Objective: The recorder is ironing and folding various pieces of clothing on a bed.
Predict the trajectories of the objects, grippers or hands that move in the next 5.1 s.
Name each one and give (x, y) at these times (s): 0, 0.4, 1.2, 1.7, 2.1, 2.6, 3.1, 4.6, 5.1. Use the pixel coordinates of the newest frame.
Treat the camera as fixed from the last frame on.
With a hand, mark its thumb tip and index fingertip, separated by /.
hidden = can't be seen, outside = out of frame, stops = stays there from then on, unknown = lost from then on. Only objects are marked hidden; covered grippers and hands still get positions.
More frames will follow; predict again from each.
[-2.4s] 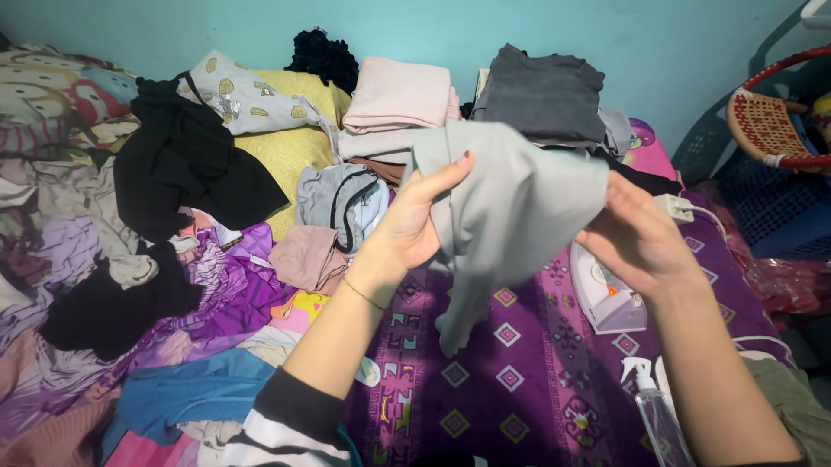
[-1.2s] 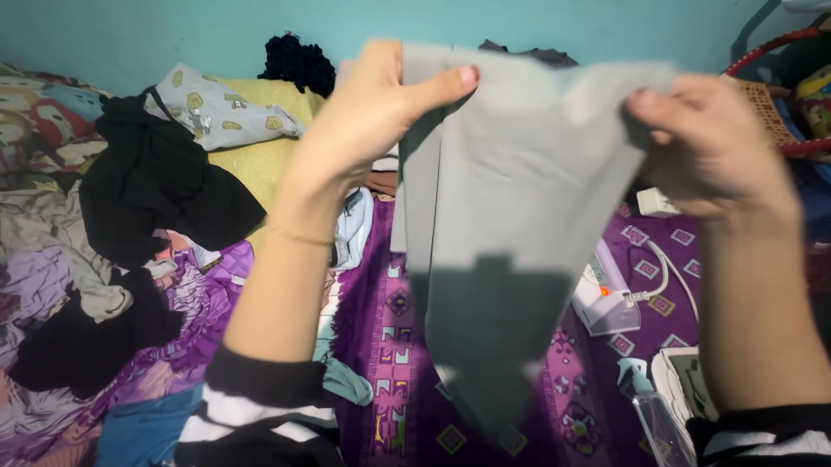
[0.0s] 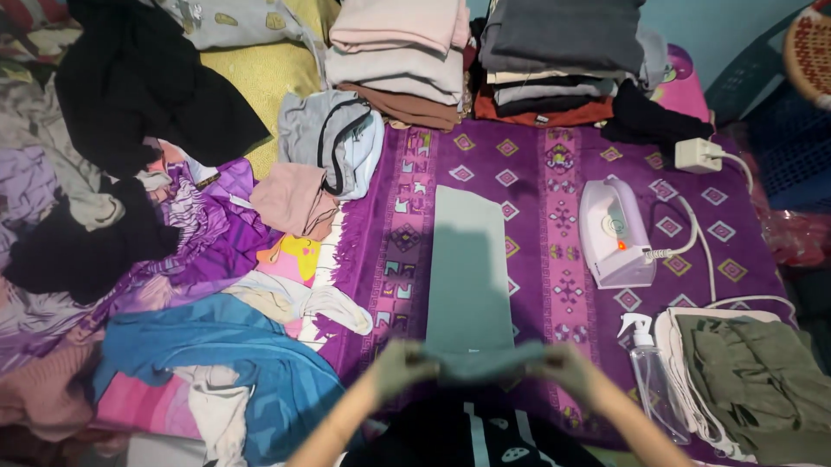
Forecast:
light grey leggings: (470, 292) (468, 287) (472, 292) (466, 272) (481, 271) (692, 152) (639, 88) stops
cream and white tights: (299, 301) (299, 301) (299, 301) (299, 301) (299, 301) (299, 301) (299, 301) (299, 301) (279, 252)
left hand: (436, 363)/(439, 356) (448, 310)/(425, 291) (443, 347)/(428, 310) (420, 253)/(412, 241) (463, 258)/(460, 258) (496, 242)/(497, 237) (490, 247)/(494, 251) (328, 286)/(315, 264) (335, 253)/(331, 251)
right hand: (527, 363)/(522, 357) (495, 302)/(506, 294) (515, 355)/(510, 343) (517, 254)/(514, 243) (496, 254)/(503, 257) (719, 152)/(709, 154) (623, 148)/(615, 148) (487, 268)/(484, 244) (437, 258)/(435, 241)

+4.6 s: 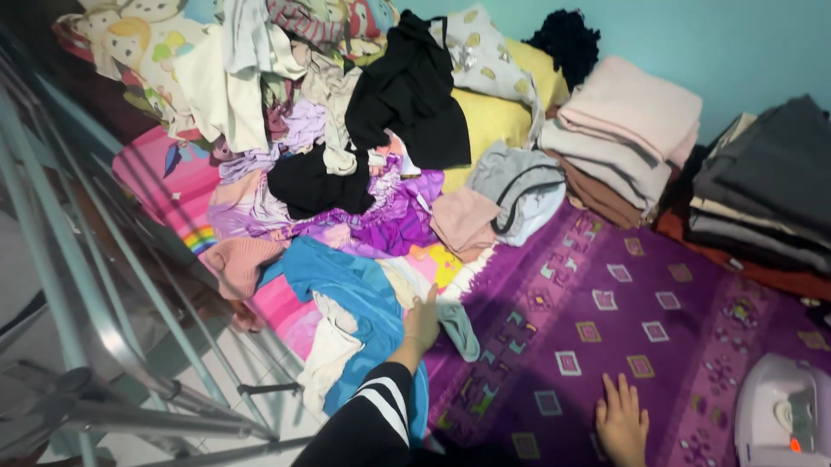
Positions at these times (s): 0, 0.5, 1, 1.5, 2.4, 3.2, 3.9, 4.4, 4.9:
black garment with white label: (318, 185) (318, 185) (319, 180) (359, 181) (595, 287) (725, 282) (783, 378) (762, 386) (631, 327)
cream and white tights: (428, 301) (441, 281) (424, 300) stops
left hand: (433, 317)/(433, 292) (456, 293)/(454, 289) (357, 186)/(335, 191) (379, 201)/(372, 220) (539, 219)/(542, 223) (585, 151)/(565, 119) (598, 425)/(608, 348) (419, 199)/(434, 182) (403, 117)/(395, 104)
right hand: (597, 398)/(606, 370) (547, 354)/(553, 336) (540, 365)/(533, 355) unknown

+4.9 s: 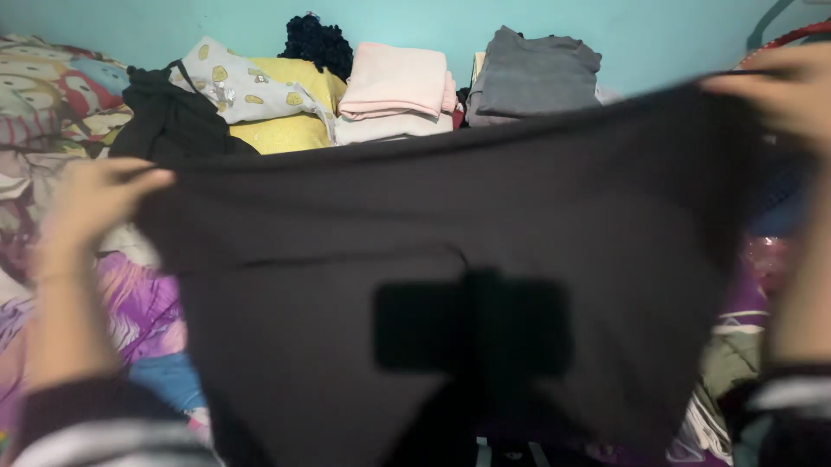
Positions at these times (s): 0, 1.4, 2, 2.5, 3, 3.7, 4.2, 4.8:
black garment with white label: (461, 285) (435, 333) (425, 286) (427, 319) (439, 337) (347, 342) (363, 343) (361, 333)
left hand: (165, 186)/(148, 175) outside/(297, 458) (282, 350)/(274, 349) (267, 400)/(270, 400) (390, 372)/(378, 355) (274, 421)/(312, 386) (339, 413)/(339, 412) (329, 414)/(310, 408)
right hand: (689, 66)/(684, 58) (669, 423)/(658, 416) (538, 235)/(539, 228) (577, 333)/(602, 321) (585, 336)/(610, 337) (323, 394)/(312, 360) (316, 296)/(308, 265) (318, 285)/(305, 270)

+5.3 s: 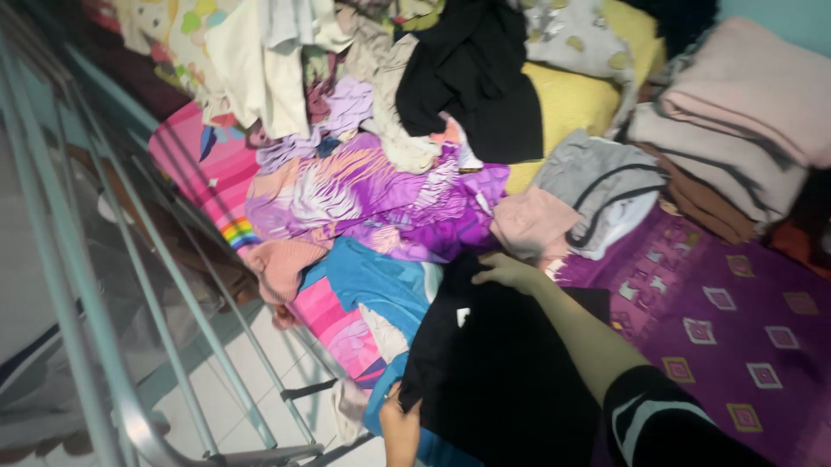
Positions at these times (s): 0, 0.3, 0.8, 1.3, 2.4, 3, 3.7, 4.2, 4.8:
black garment with white label: (506, 363) (515, 336) outside outside outside outside outside stops
purple patterned garment: (377, 201) (377, 201) (377, 201) (377, 201) (377, 201) (377, 201) (377, 201) (377, 201) (400, 193)
left hand: (420, 395)/(416, 380) (420, 368)/(414, 353) (592, 338)/(630, 329) (623, 347)/(621, 336) (794, 295)/(823, 290) outside (777, 292)/(769, 288) (481, 262)/(477, 248) (397, 221)/(394, 209)
right hand: (478, 283)/(483, 262) (651, 304)/(641, 277) outside outside outside outside outside (635, 375)/(659, 345) (627, 380)/(641, 345)

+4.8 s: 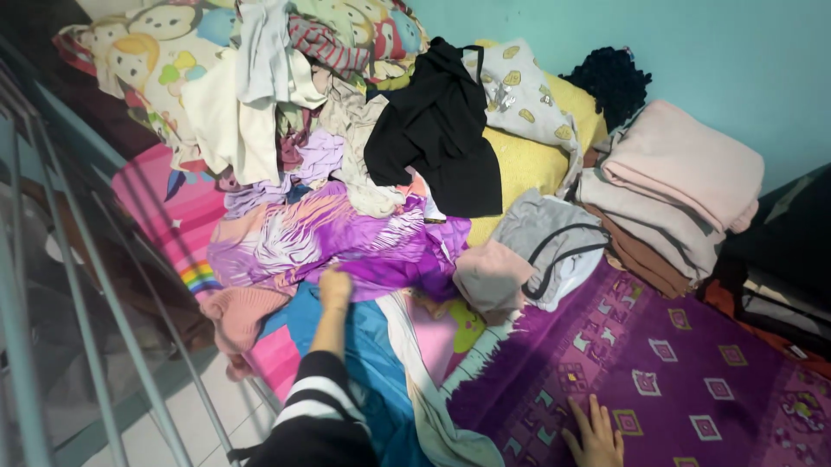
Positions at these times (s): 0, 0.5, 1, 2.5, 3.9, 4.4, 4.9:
purple patterned garment: (340, 244) (314, 252) (362, 224) stops
black top with straps: (435, 136) (435, 136) (435, 136) (457, 237) (272, 305) (312, 285) (312, 285)
white baby leggings: hidden hidden hidden (514, 386) (656, 378) (596, 375) (603, 377)
cream patterned baby pants: (353, 156) (353, 156) (353, 156) (353, 156) (353, 156) (339, 135) (599, 235)
left hand: (339, 269)/(338, 258) (236, 250)/(227, 239) (366, 207)/(348, 179) (439, 223)/(459, 229) (420, 313)/(406, 309) (347, 152)/(337, 142) (544, 194)/(550, 158)
right hand: (558, 429)/(569, 394) (547, 418)/(554, 393) (552, 405)/(557, 395) (607, 386)/(591, 378) (795, 379)/(823, 353) (638, 388)/(641, 370) (617, 366)/(669, 317)

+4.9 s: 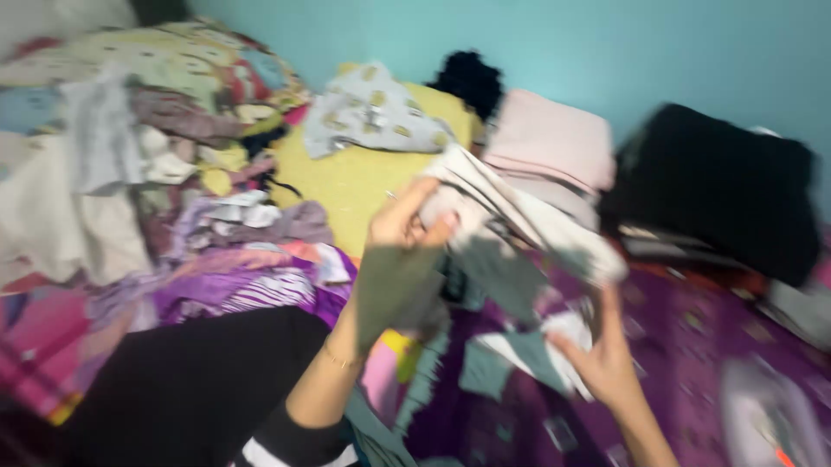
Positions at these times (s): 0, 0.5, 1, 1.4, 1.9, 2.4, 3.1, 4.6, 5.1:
cream patterned baby pants: (500, 233) outside outside outside outside outside outside outside outside
lilac clothes iron: (769, 415) (769, 415) (773, 437) (819, 452) outside stops
left hand: (436, 217)/(431, 184) (570, 464)/(570, 403) (643, 457)/(660, 442) (619, 425)/(634, 407) (639, 418)/(653, 407) (611, 368)/(600, 370) (599, 452)/(610, 451) outside outside
right hand: (552, 342)/(579, 284) outside/(694, 445) (803, 433)/(824, 423) (829, 442)/outside (705, 430)/(697, 423) (784, 451)/(763, 430) outside outside outside

